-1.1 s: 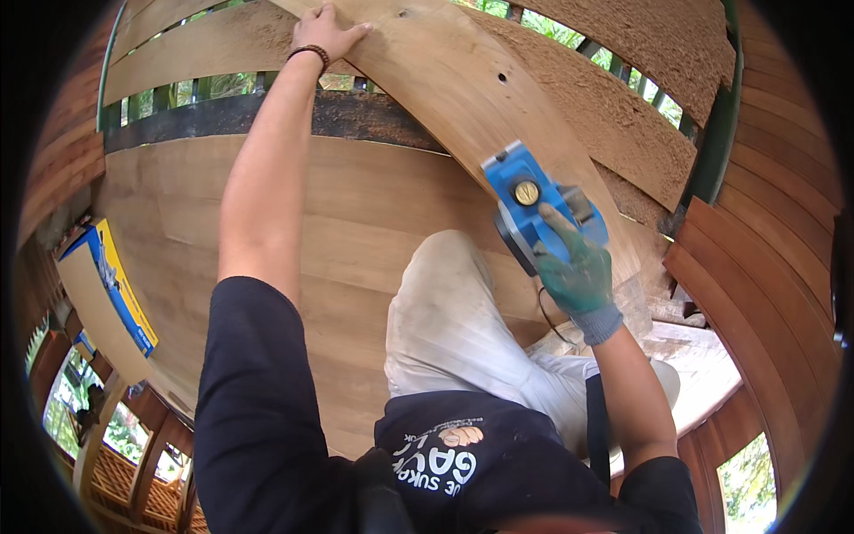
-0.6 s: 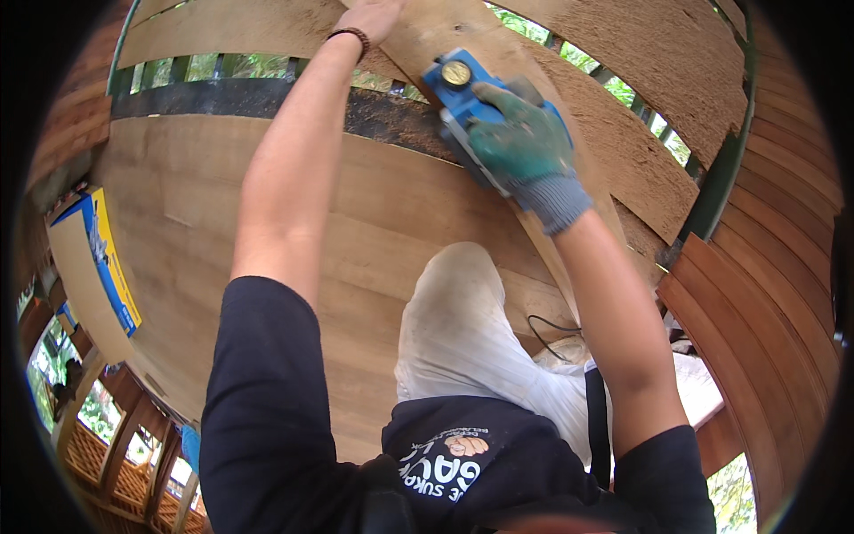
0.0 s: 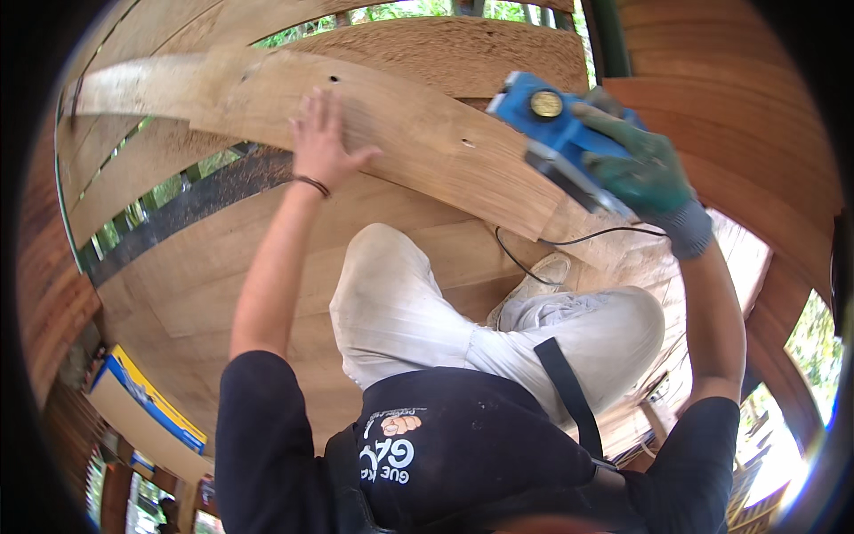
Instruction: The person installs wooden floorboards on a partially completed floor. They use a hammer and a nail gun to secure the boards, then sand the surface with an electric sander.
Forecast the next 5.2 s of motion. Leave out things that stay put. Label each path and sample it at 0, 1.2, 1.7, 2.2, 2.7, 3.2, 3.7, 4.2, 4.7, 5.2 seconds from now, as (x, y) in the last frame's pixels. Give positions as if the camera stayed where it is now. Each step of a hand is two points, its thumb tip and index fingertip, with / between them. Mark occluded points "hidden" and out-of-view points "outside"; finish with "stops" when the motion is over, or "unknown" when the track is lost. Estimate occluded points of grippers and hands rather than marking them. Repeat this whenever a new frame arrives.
blue electric planer: (560, 140) (657, 301) (575, 283) (471, 251) (362, 177) (420, 198) (312, 206) (312, 206) (297, 244) (315, 146)
short wooden plank with knots: (387, 136) (487, 189) (463, 177) (430, 174) (436, 162) (479, 184) (455, 177) (473, 176) (425, 181) (424, 178)
black power cord: (554, 243) (554, 243) (554, 243) (554, 243) (554, 243) (554, 243) (554, 243) (544, 78) (534, 257) (462, 447)
left hand: (364, 140)/(323, 88) (491, 217)/(453, 150) (530, 253)/(500, 237) (557, 264)/(543, 257) (565, 269)/(550, 276) (555, 257)/(536, 257) (553, 206)/(543, 200) (551, 204)/(543, 198) (558, 233)/(553, 234) (582, 256)/(568, 244)
right hand: (590, 161)/(574, 114) (666, 297)/(672, 271) (585, 250)/(583, 232) (481, 208)/(470, 186) (349, 133)/(333, 128) (347, 164)/(352, 162) (584, 125)/(569, 116) (622, 141)/(612, 129) (562, 304)/(552, 296) (297, 308)/(259, 284)

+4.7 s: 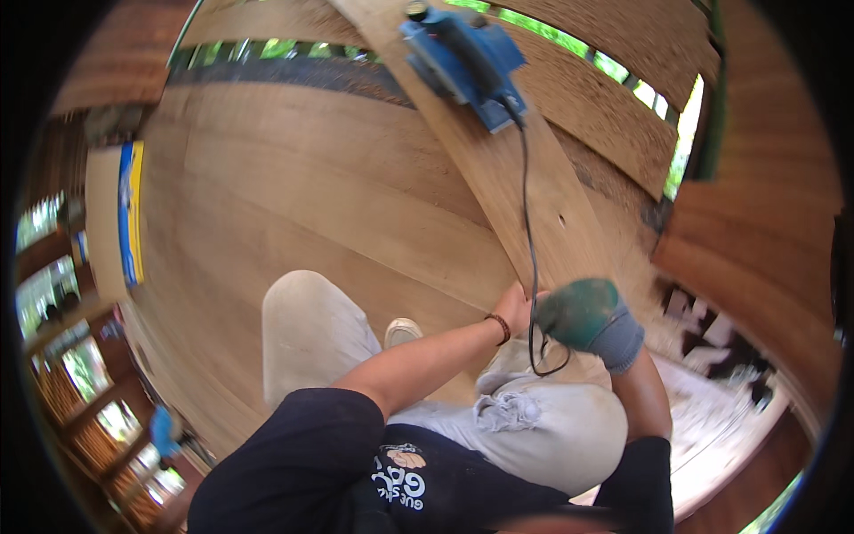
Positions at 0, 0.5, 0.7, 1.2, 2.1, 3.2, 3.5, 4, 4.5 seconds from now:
blue electric planer: (463, 64) (483, 87) (513, 137) (479, 82) (470, 127) (508, 136) (442, 60) (535, 147) (536, 155)
short wooden plank with knots: (514, 167) (504, 174) (502, 184) (507, 163) (524, 199) (505, 183) (502, 148) (483, 150) (482, 156)
black power cord: (534, 280) (471, 217) stops
left hand: (550, 296)/(540, 300) (553, 330)/(538, 323) (553, 332)/(538, 323) (553, 329)/(539, 321) (549, 331)/(533, 321) (549, 332)/(545, 332) (547, 336)/(540, 340) (532, 277)/(521, 262) (532, 289)/(519, 279)
right hand: (548, 314)/(545, 300) (435, 59)/(435, 32) (472, 119)/(473, 80) (428, 55)/(420, 32) (417, 119)/(414, 85) (478, 118)/(472, 76) (387, 34)/(370, 16) (502, 129)/(512, 88) (517, 139)/(522, 96)

